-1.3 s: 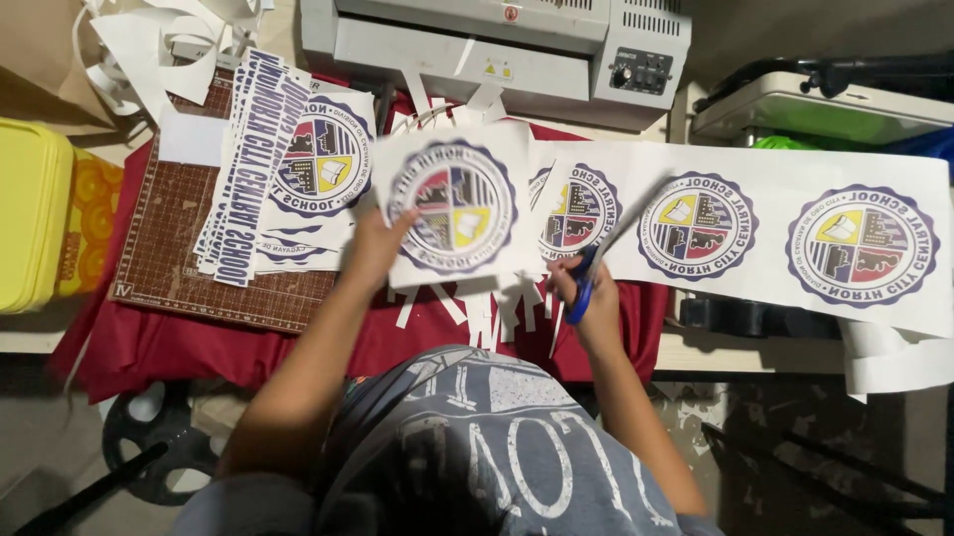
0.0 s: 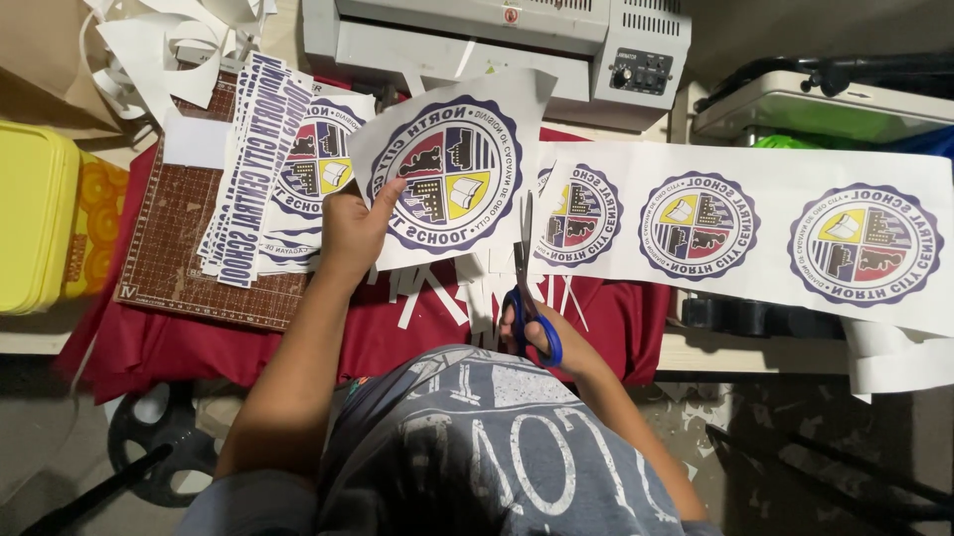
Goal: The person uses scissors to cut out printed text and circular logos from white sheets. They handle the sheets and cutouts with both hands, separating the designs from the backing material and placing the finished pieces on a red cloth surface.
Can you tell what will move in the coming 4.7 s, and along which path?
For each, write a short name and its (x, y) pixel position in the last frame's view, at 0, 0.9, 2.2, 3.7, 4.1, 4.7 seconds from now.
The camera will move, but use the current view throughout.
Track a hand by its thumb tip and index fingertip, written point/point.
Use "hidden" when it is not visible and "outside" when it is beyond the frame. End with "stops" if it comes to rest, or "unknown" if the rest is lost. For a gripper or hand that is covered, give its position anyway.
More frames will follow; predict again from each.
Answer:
white paper square with round school logo: (449, 174) (457, 195) (490, 243) (441, 131) (451, 143) (457, 154)
blue-handled scissors: (523, 286) (524, 286) (566, 259) (535, 282) stops
left hand: (399, 184)/(401, 191) (415, 198)/(409, 218) (449, 236)/(453, 241) (382, 156)/(378, 178) (387, 165)/(386, 183) (392, 171)/(394, 187)
right hand: (534, 331)/(505, 325) (518, 315)/(513, 322) (533, 289)/(524, 282) (543, 328)/(514, 312) (544, 319)/(512, 307) (534, 309)/(515, 312)

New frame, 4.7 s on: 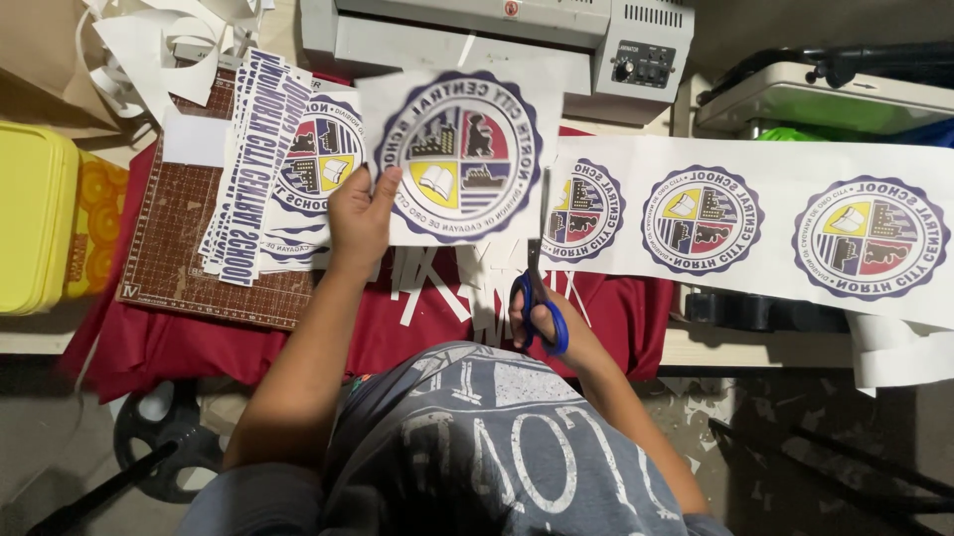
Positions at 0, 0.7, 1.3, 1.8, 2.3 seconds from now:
white paper square with round school logo: (459, 155) (482, 190) (494, 213) (495, 227) (482, 252)
blue-handled scissors: (537, 275) (554, 263) (566, 259) (566, 259) (566, 237)
left hand: (395, 172)/(397, 188) (420, 197)/(426, 194) (434, 209)/(444, 206) (439, 219)/(448, 222) (428, 229)/(432, 228)
right hand: (537, 309)/(518, 313) (529, 287)/(529, 308) (534, 284)/(528, 290) (540, 285)/(531, 283) (537, 275)/(536, 272)

